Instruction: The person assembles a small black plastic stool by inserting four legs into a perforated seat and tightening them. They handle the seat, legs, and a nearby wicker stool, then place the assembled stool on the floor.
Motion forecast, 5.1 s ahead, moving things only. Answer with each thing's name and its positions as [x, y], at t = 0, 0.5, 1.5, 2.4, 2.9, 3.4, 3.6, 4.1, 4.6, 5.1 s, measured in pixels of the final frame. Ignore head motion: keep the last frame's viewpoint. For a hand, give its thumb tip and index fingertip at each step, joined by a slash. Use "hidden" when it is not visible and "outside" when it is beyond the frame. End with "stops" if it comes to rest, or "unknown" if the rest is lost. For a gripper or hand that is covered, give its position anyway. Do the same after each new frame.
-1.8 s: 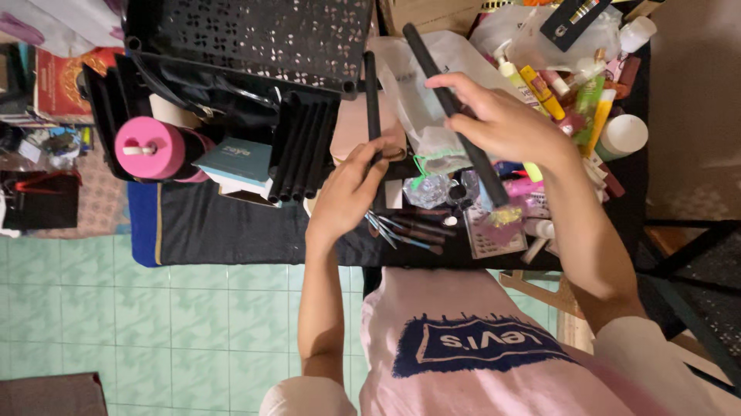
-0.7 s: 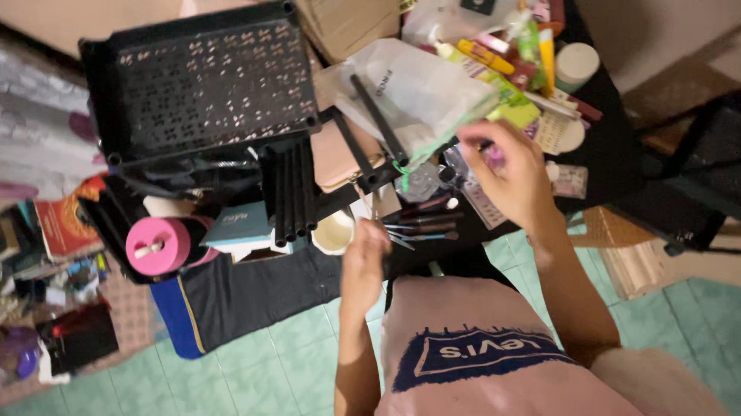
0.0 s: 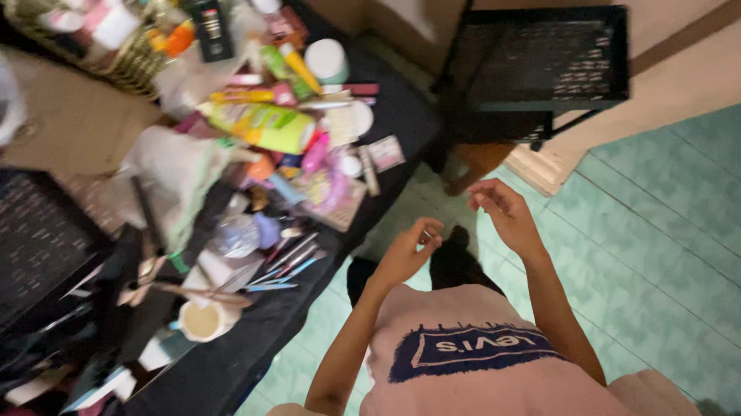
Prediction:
black plastic tube leg: hidden [483, 60] [505, 71] [511, 66] [548, 39] [457, 49] [441, 74] [372, 159] [225, 151] [122, 135]
black perforated plastic seat with frame: [544, 58] [545, 63] [556, 57] [565, 47] [567, 52] [558, 45] [544, 47] [533, 47] stops
left hand: [439, 240]/[437, 227] [467, 130]/[450, 105] [494, 110]/[468, 92] [497, 98]/[475, 79] [494, 101]/[469, 85] [493, 101]/[475, 84] [477, 105]/[455, 92] [403, 161]/[383, 151] [169, 204]/[89, 232] [179, 168]/[122, 154]
right hand: [478, 198]/[471, 194] [498, 88]/[510, 63] [479, 76]/[487, 86] [487, 85]/[488, 88] [498, 52]/[514, 63] [490, 62]/[477, 69] [483, 85]/[469, 89] [418, 163]/[403, 154] [267, 143]/[253, 138] [149, 154]/[122, 145]

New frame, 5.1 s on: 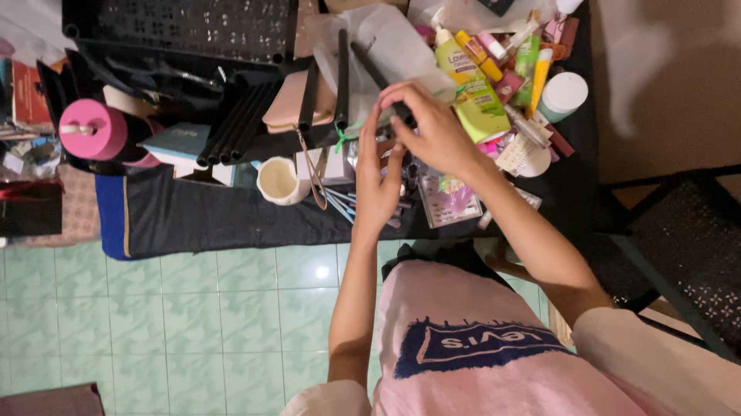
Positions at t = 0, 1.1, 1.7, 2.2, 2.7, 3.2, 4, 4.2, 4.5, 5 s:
black plastic tube leg: [383, 84] [458, 134] stops
black plastic tube leg: outside outside outside outside outside [738, 249] outside outside outside outside
black perforated plastic seat with frame: [689, 254] [689, 254] [708, 323] [715, 325] [713, 331] [714, 329] [714, 324] [714, 325] [716, 318] outside
left hand: [398, 147]/[377, 104] [640, 242]/[644, 221] [666, 241]/[667, 215] [673, 241]/[672, 222] [673, 241]/[670, 224] [668, 243]/[666, 226] [659, 241]/[657, 223] [662, 246]/[658, 223] [655, 245]/[648, 216] [658, 241]/[649, 214]
right hand: [393, 120]/[386, 100] [725, 254]/outside [731, 209]/[716, 228] [737, 215]/[721, 231] [713, 220]/[705, 236] [692, 222]/[684, 237] [734, 216]/[733, 240] [715, 224]/[715, 241] [700, 241]/[697, 247] [693, 242]/[688, 241]

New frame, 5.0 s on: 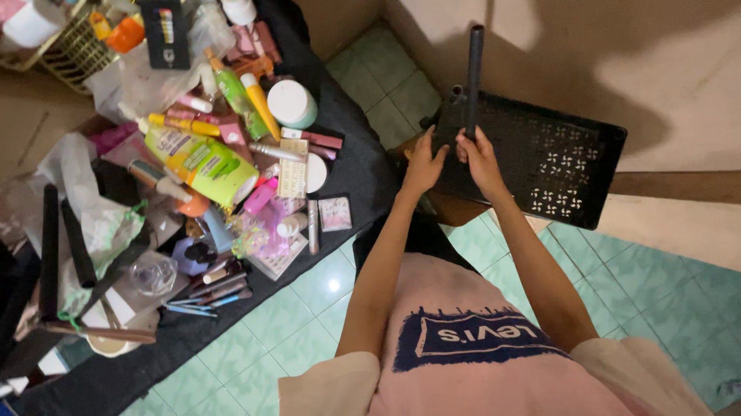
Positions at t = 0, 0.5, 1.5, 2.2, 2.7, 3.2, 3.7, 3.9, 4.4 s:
black plastic tube leg: [474, 87] [442, 86] outside outside hidden hidden hidden hidden hidden
black perforated plastic seat with frame: [530, 158] [528, 150] [487, 128] [487, 128] [487, 128] [497, 140] [491, 140] [491, 140] [497, 151]
left hand: [447, 147]/[431, 124] [443, 156]/[436, 132] [145, 278]/[124, 263] [201, 274]/[205, 256] [344, 250]/[347, 236] [409, 146]/[396, 139] [415, 195]/[411, 181] [432, 205]/[424, 193] [448, 218]/[436, 207]
right hand: [462, 138]/[460, 138] [442, 139]/[440, 137] [39, 270]/outside [100, 318]/[65, 293] [518, 210]/[522, 199] [566, 174]/[579, 156] [579, 139]/[581, 114] [581, 122]/[585, 99] [582, 120]/[587, 99]

